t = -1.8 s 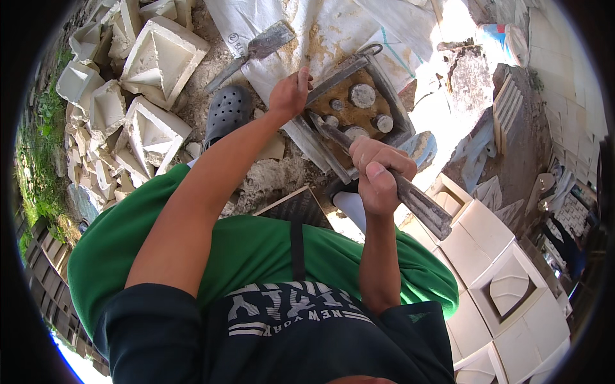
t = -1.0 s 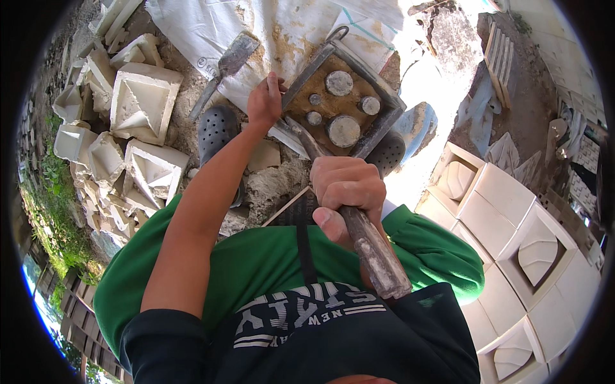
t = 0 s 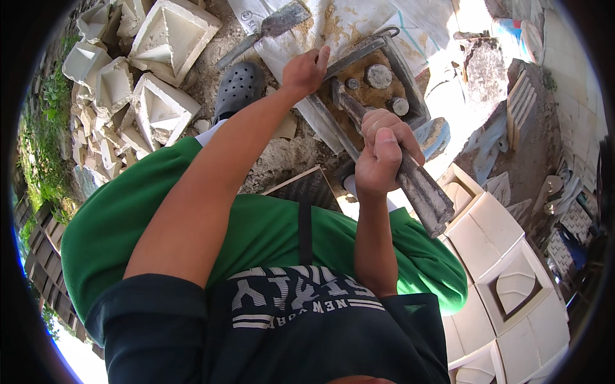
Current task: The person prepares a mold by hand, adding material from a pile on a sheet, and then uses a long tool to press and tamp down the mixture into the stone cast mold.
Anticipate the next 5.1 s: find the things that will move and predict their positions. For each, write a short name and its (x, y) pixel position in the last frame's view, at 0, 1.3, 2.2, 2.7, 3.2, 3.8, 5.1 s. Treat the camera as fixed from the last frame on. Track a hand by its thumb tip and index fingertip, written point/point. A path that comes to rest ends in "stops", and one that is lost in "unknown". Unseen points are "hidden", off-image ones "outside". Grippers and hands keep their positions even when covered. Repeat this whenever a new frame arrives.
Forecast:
long metal tamping tool: (394, 161) (402, 176) (393, 170) (394, 184) (400, 195) (387, 194) (390, 173)
right hand: (384, 136)/(380, 150) (387, 154)/(387, 164) (373, 156)/(377, 167) (376, 173)/(380, 179) (373, 179)/(382, 183) (362, 178)/(371, 183) (374, 162)/(378, 171)

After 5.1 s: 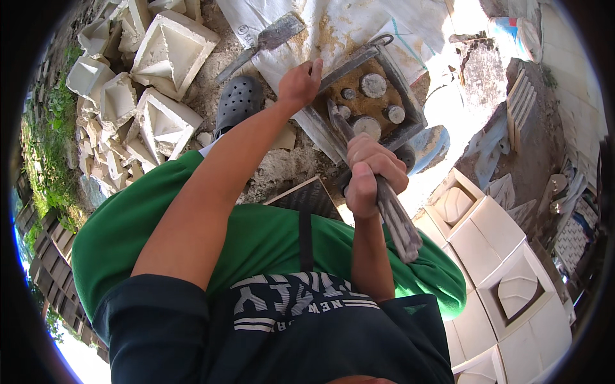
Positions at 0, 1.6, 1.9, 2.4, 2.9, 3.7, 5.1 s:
long metal tamping tool: (377, 182) (386, 175) (386, 193) (369, 172) (399, 189) (390, 166) (430, 237)
left hand: (319, 62)/(314, 74) (321, 63)/(315, 76) (319, 62)/(315, 74) (321, 62)/(317, 73) (320, 62)/(316, 74) (317, 62)/(312, 76) (334, 81)/(349, 69)
right hand: (360, 173)/(366, 181) (363, 167)/(370, 172) (359, 186)/(370, 188) (348, 173)/(360, 177) (382, 178)/(383, 182) (361, 159)/(372, 166) (460, 277)/(443, 272)

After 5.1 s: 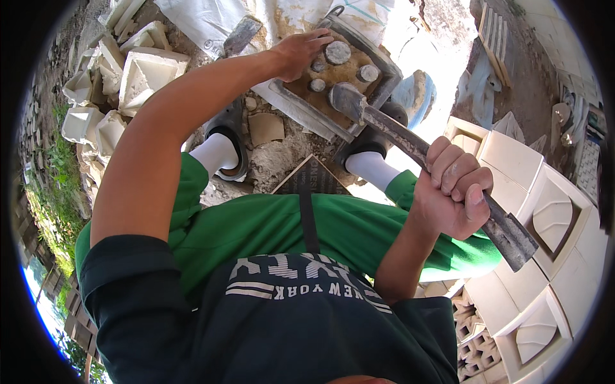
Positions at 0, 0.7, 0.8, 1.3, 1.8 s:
long metal tamping tool: (428, 158) (384, 154) (362, 135) (372, 129) (380, 113)
left hand: (302, 63)/(314, 48) (286, 93)/(293, 82) (280, 99)/(289, 86) (279, 96)/(285, 84) (287, 89)/(288, 69)
right hand: (478, 192)/(458, 197) (360, 143)/(367, 152) (339, 128)/(348, 138) (347, 106)/(351, 119) (366, 93)/(365, 105)

